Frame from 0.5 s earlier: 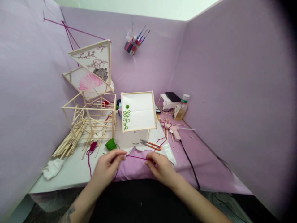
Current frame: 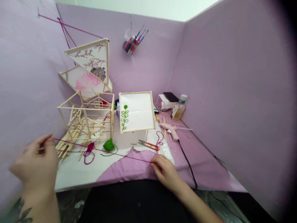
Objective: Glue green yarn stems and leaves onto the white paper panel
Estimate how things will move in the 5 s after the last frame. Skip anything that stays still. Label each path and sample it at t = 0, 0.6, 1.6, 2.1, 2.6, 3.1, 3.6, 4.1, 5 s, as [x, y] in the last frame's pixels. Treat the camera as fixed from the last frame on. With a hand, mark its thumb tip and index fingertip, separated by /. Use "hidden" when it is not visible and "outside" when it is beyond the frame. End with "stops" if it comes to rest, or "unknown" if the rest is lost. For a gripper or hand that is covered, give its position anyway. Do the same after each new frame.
green yarn ball: [109, 146] [109, 146] [109, 146] [109, 146] [109, 146] [109, 146] [111, 146] [81, 138] [124, 153]
left hand: [58, 140]/[56, 131] [98, 150]/[97, 150] [126, 158]/[128, 159] [127, 160]/[129, 150] [136, 166]/[140, 166] [109, 151]/[111, 147] [112, 150]/[112, 141] [90, 140]/[83, 133] [127, 156]/[125, 146]
right hand: [153, 164]/[151, 166] [151, 156]/[148, 157] [146, 160]/[145, 160] [149, 156]/[147, 159] [147, 164]/[145, 158] [158, 153]/[154, 154] [160, 158]/[157, 151] [162, 156]/[160, 154] [157, 152]/[158, 157]

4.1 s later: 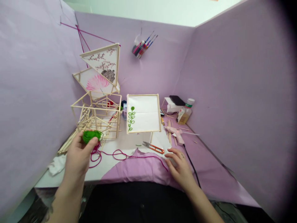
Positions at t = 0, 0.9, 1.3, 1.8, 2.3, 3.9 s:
green yarn ball: [91, 136] [130, 153] [125, 148] [122, 147] [121, 146] [113, 147]
orange thread snips: [154, 147] [154, 147] [154, 147] [160, 147] [141, 179] [145, 166]
left hand: [99, 138]/[93, 131] [133, 156]/[131, 147] [129, 150]/[125, 143] [128, 151]/[121, 142] [127, 150]/[118, 143] [119, 149]/[109, 144]
right hand: [168, 160]/[165, 158] [163, 155]/[163, 160] [169, 147]/[167, 145] [162, 148]/[163, 149] [138, 171]/[131, 176] [144, 157]/[140, 161]

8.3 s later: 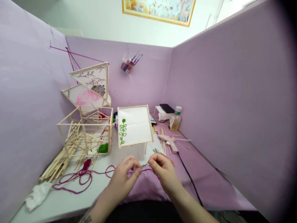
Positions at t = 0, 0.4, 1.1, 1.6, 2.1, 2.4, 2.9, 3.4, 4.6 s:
pink hot glue gun: [170, 141] [169, 140] [167, 127] [146, 135] [140, 134] [139, 133] [139, 133] [139, 134] [141, 144]
short green yarn strand: [145, 165] [131, 162] [130, 160] [126, 155] stops
left hand: [141, 168]/[141, 172] [131, 165]/[128, 167] [132, 153]/[132, 153] [127, 152]/[127, 149] [125, 153]/[124, 153] stops
right hand: [148, 160]/[150, 165] [166, 143]/[168, 141] [165, 136]/[170, 132] [143, 144]/[144, 140] [138, 140]/[139, 140] [138, 139]/[138, 140] [138, 139]/[138, 139] [138, 140]/[138, 142] [142, 152]/[139, 149]

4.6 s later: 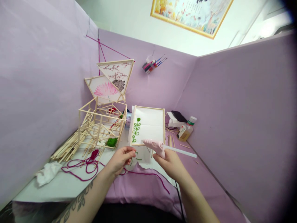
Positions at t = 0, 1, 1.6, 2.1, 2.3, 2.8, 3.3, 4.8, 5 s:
pink hot glue gun: [156, 146] [157, 152] [179, 151] [176, 153] [177, 152] [180, 154] stops
short green yarn strand: [137, 153] [137, 153] [143, 159] [137, 147] [138, 150] [142, 159] [145, 153] [139, 135] [139, 135]
left hand: [137, 153]/[135, 151] [138, 153]/[137, 149] [142, 158]/[139, 156] [136, 148]/[133, 147] [137, 150]/[134, 149] [140, 158]/[138, 157] [141, 161]/[140, 159] [138, 150]/[139, 154] [139, 151]/[139, 155]
right hand: [155, 155]/[151, 150] [157, 161]/[156, 162] [185, 151]/[183, 156] [180, 155]/[181, 156] [180, 155]/[183, 154] [148, 165]/[147, 159] [151, 148]/[151, 151] [144, 123]/[142, 125] [144, 123]/[142, 124]

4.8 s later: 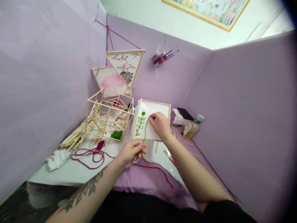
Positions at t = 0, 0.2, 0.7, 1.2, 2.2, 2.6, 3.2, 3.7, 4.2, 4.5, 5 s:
orange thread snips: [169, 157] [169, 157] [169, 157] [169, 157] [174, 158] [171, 143] [153, 138] [153, 138] [154, 138] [155, 137] [155, 136]
left hand: [145, 143]/[145, 147] [146, 145]/[145, 148] [148, 149]/[147, 152] [147, 148]/[145, 152] [140, 147]/[143, 141] [139, 148]/[142, 142] [136, 144]/[137, 138] stops
right hand: [151, 118]/[149, 119] [151, 117]/[150, 119] [152, 115]/[150, 116] [157, 110]/[155, 110] [177, 160]/[176, 162] [174, 146]/[168, 141] [155, 138]/[155, 139] [155, 138]/[156, 140] [156, 138]/[157, 140] [157, 137]/[158, 139] [157, 136]/[158, 138]

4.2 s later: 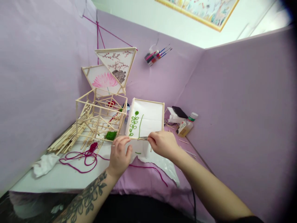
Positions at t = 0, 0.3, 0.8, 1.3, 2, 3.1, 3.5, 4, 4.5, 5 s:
orange thread snips: [148, 138] [148, 137] [148, 135] [149, 134] [148, 133] [148, 132] [148, 130] [150, 127] [149, 124] [148, 125]
right hand: [149, 138]/[151, 140] [150, 137]/[151, 139] [150, 136]/[151, 138] [151, 134]/[152, 136] [150, 133]/[151, 136] [150, 132]/[151, 135] [150, 130]/[151, 133] [152, 127]/[152, 129] stops

